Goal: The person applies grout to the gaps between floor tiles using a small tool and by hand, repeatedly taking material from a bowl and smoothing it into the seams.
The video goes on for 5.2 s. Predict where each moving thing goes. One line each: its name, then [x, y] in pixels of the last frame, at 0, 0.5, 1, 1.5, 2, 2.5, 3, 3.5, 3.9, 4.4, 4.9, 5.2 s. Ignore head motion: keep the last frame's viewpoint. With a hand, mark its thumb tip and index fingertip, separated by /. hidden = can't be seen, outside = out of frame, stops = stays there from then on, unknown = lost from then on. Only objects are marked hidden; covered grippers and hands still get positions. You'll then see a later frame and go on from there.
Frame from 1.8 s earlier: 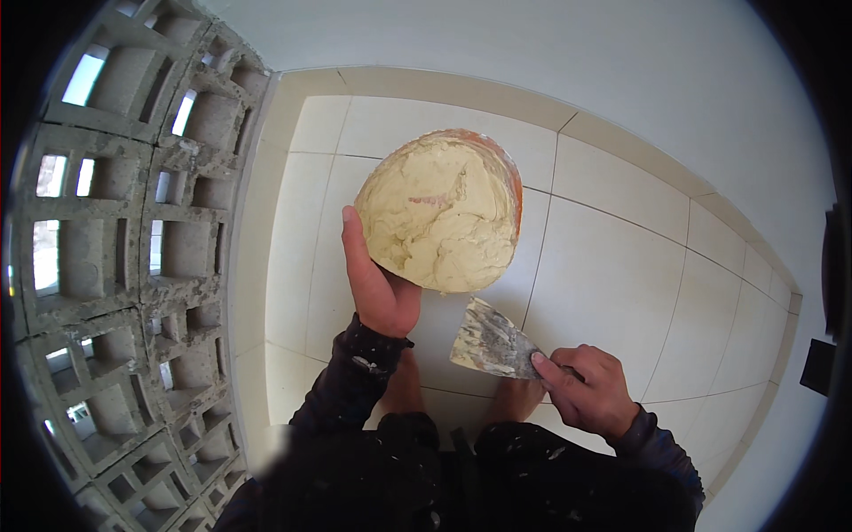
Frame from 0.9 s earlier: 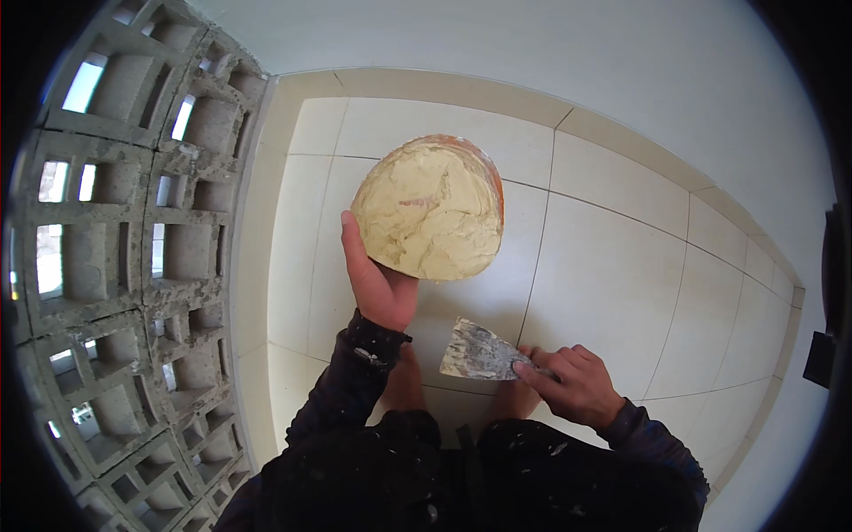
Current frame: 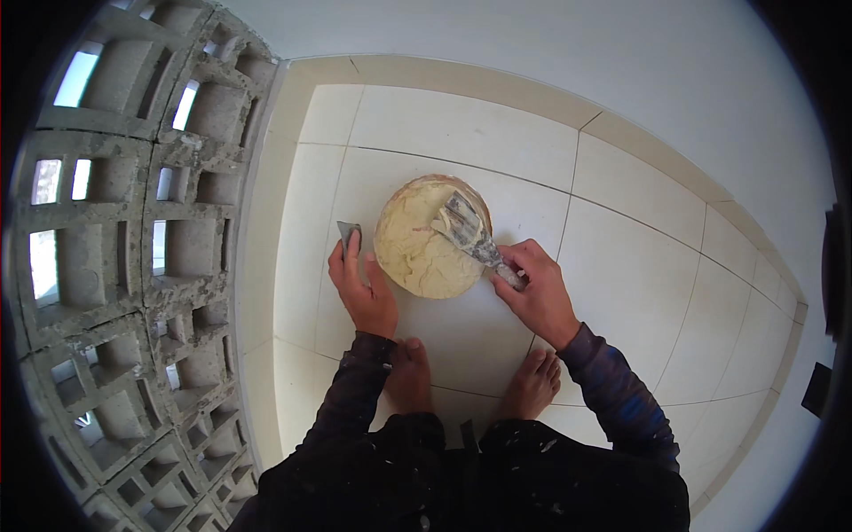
small grey rubber spreader: [349, 237] [435, 315] [473, 283] [453, 271] [475, 267] [492, 273] [480, 285] [458, 315] [469, 286] [460, 281] [488, 267] [596, 171]
left hand: [369, 255]/[352, 234] [429, 324]/[408, 298] [419, 328]/[421, 316] [418, 325]/[418, 316] [411, 326]/[413, 315] [394, 321]/[395, 312] [415, 326]/[421, 318] [403, 325]/[410, 317] [413, 324]/[420, 315] [421, 328]/[435, 308] [398, 321]/[406, 302] [401, 319]/[409, 285]
right hand: [499, 280]/[500, 254] [455, 334]/[445, 287] [475, 298]/[480, 287] [460, 286]/[462, 272] [478, 281]/[480, 272] [494, 286]/[496, 274] [478, 294]/[482, 281] [460, 306]/[469, 308] [470, 288]/[465, 276] [462, 289]/[455, 278] [486, 272]/[480, 265] [596, 181]/[595, 168]

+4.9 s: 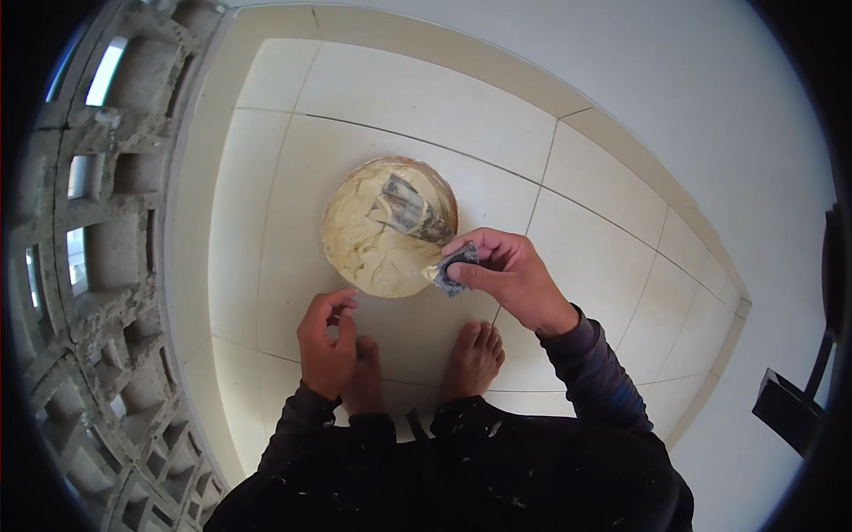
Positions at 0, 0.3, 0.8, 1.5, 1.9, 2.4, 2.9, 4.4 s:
small grey rubber spreader: [455, 267] [577, 165] [559, 149] [548, 183] [553, 163] [550, 157] [555, 152] [575, 135]
left hand: [348, 318]/[356, 295] [351, 315]/[360, 278] [341, 339]/[350, 312] [301, 303]/[301, 279] [305, 304]/[307, 282] [305, 301]/[309, 277] [307, 301]/[311, 276] [312, 295]/[317, 272]
right hand: [453, 273]/[446, 263] [576, 176]/[576, 162] [563, 173]/[560, 154] [565, 198]/[554, 184] [554, 188]/[553, 169] [568, 170]/[558, 153] [562, 175]/[556, 152] [579, 156]/[575, 135]

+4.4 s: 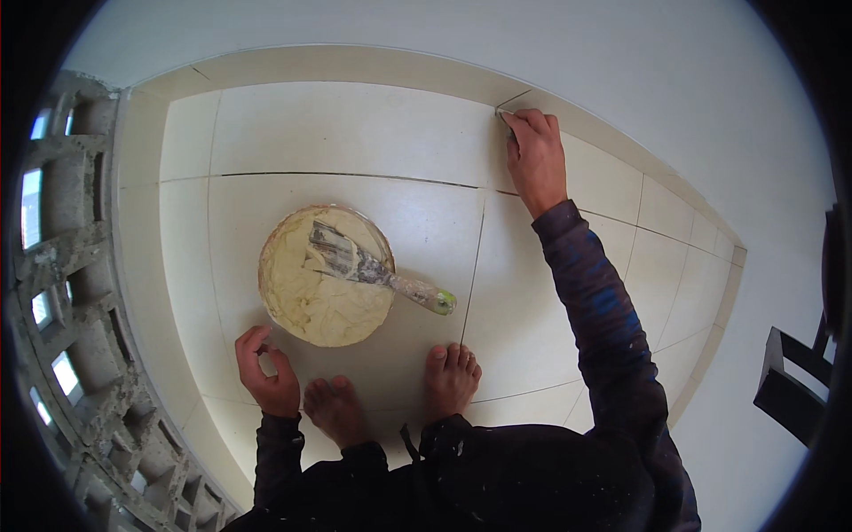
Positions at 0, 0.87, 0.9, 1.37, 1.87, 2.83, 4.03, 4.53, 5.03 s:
small grey rubber spreader: [506, 121] [505, 186] [509, 176] [499, 226] [514, 421] outside outside outside outside
right hand: [516, 143]/[506, 120] [518, 198]/[504, 180] [523, 188]/[511, 168] [504, 234]/[499, 211] [516, 426]/[526, 412] outside outside outside outside

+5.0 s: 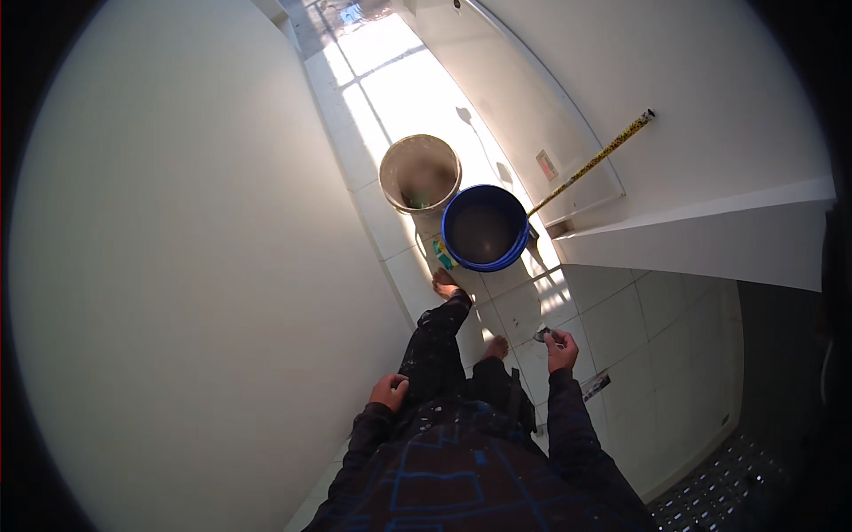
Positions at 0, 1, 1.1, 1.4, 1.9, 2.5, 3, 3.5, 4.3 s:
small grey rubber spreader: [545, 335] [550, 312] [553, 315] [551, 351] [504, 399] [573, 313] [536, 195] [465, 198] [420, 94]
left hand: [403, 381]/[401, 380] [400, 362]/[400, 358] [399, 361]/[399, 357] [394, 329]/[395, 326] [434, 204]/[438, 199] [416, 249]/[406, 237] [364, 213]/[362, 214] [313, 121]/[315, 125] [322, 20]/[322, 25]
right hand: [546, 335]/[554, 330] [553, 312]/[558, 311] [555, 314]/[560, 314] [556, 353]/[556, 357] [511, 401]/[501, 405] [577, 314]/[581, 314] [540, 197]/[551, 198] [465, 197]/[473, 206] [424, 106]/[428, 104]

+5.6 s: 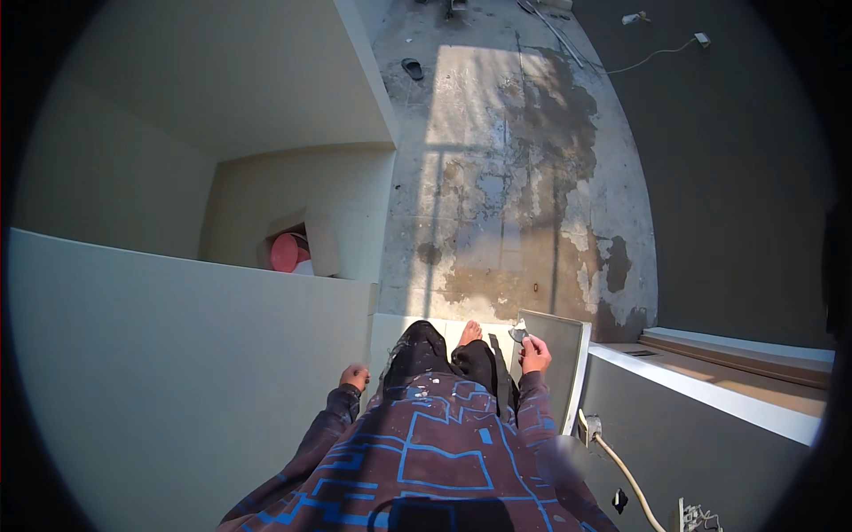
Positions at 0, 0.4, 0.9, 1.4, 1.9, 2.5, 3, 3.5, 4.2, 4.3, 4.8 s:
small grey rubber spreader: [519, 332] [517, 168] [473, 50] [435, 9] [397, 8] [399, 45] [348, 104] [323, 187] [339, 262] [346, 272] [354, 374]
left hand: [364, 368]/[364, 364] [384, 274]/[384, 278] [390, 105]/[390, 111] [408, 65]/[415, 75] [428, 44]/[441, 53] [466, 70]/[478, 71] [466, 138]/[474, 141] [424, 180]/[430, 185] [363, 229]/[395, 243] [365, 244]/[397, 259] [447, 395]/[457, 396]
right hand: [522, 336]/[525, 333] [523, 171]/[524, 173] [473, 51]/[474, 55] [439, 7]/[442, 8] [398, 5]/[399, 5] [395, 40]/[393, 44] [349, 100]/[351, 100] [318, 183]/[321, 181] [328, 255]/[328, 262] [335, 266]/[335, 272] [352, 369]/[349, 365]

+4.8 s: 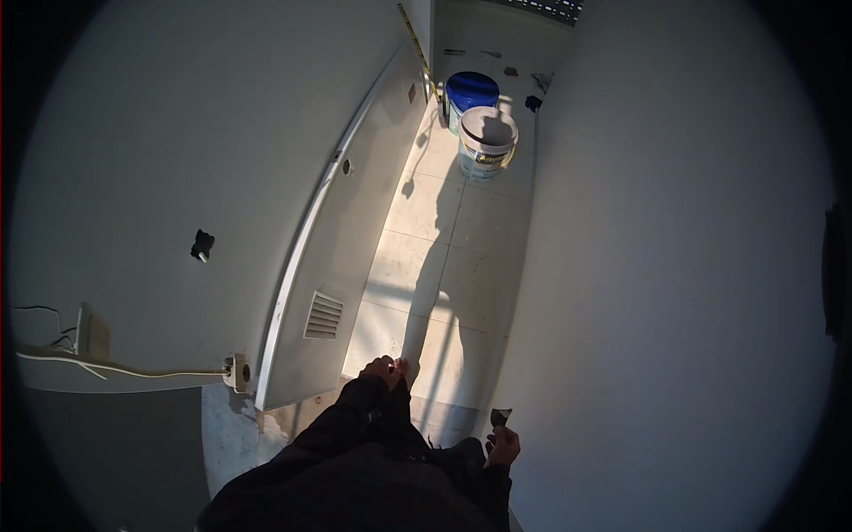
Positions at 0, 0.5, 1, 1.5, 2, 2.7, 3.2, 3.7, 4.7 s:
small grey rubber spreader: [501, 418] [533, 319] [560, 195] [531, 176] [529, 160] [530, 128] [535, 119] [537, 119] [486, 110]
dirty white bucket: [487, 141] [487, 141] [487, 141] [476, 149] [460, 162] [462, 135] [453, 129] stops
left hand: [406, 375]/[397, 365] [415, 276]/[410, 275] [463, 192]/[461, 194] [461, 163]/[451, 169] [433, 171]/[428, 168] [443, 129]/[439, 126] [482, 148]/[479, 149] [481, 153]/[476, 154] [495, 154]/[493, 162]
right hand: [500, 428]/[504, 428] [525, 325]/[526, 329] [561, 198]/[564, 202] [536, 174]/[539, 178] [532, 158]/[535, 161] [531, 126]/[533, 129] [536, 117]/[539, 119] [537, 117]/[539, 119] [492, 110]/[492, 113]

